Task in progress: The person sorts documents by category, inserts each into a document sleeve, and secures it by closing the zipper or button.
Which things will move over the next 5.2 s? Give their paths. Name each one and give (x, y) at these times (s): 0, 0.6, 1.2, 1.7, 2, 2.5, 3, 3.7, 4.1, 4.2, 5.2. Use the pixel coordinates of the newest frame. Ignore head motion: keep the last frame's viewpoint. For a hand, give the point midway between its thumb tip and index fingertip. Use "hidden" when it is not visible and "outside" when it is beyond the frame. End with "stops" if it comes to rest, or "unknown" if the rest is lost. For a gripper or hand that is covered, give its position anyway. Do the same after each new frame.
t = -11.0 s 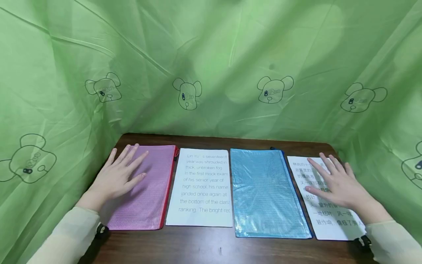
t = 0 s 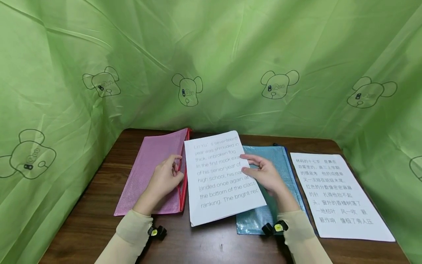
white papers with English text: (220, 176) (218, 176) (215, 173) (212, 173) (208, 174) (200, 176) (197, 176) (185, 175) (178, 174) stops
pink zippered document sleeve: (157, 172) (159, 173) (160, 176) (163, 176) (165, 176) (171, 178) (173, 177) stops
left hand: (178, 166) (180, 167) (183, 172) (185, 174) (187, 172) (194, 174) stops
right hand: (241, 164) (238, 163) (235, 160) (234, 161) (230, 162) (221, 167) (221, 168) (209, 166) (202, 165) (201, 166) (198, 172)

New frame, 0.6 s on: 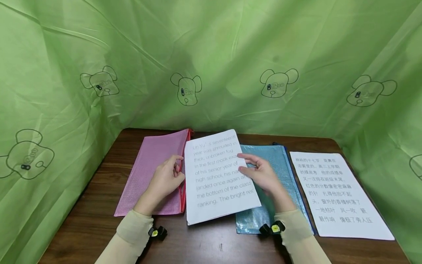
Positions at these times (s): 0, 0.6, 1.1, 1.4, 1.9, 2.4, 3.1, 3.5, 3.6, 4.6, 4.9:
white papers with English text: (218, 175) (214, 173) (212, 173) (207, 174) (199, 176) (196, 176) (185, 175) (178, 174) stops
pink zippered document sleeve: (158, 172) (159, 175) (162, 176) (164, 176) (170, 178) (172, 177) (171, 175) (172, 174) stops
left hand: (179, 167) (182, 172) (184, 174) (186, 172) (193, 174) stops
right hand: (238, 162) (235, 160) (234, 160) (229, 162) (220, 167) (220, 168) (208, 166) (201, 165) (200, 165) (197, 171) (198, 172)

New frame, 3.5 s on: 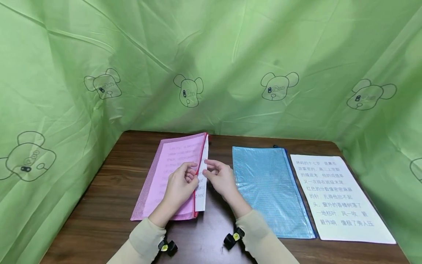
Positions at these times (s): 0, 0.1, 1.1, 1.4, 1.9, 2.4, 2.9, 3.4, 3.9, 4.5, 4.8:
white papers with English text: (179, 176) (178, 176) (176, 177) (175, 177) (174, 179) (174, 181) (174, 181) (174, 181) (174, 181) (174, 187) (173, 189)
pink zippered document sleeve: (173, 176) (173, 176) (175, 177) (176, 177) (173, 179) (174, 181) (174, 181) (174, 181) (174, 181) (174, 187) (173, 189)
left hand: (194, 173) (195, 174) (196, 174) (196, 174) (194, 177) (194, 184) (192, 158) (200, 142) stops
right hand: (202, 167) (201, 168) (198, 173) (198, 174) (202, 172) (215, 164) (219, 151) (217, 142) (210, 145) (206, 146) (206, 146)

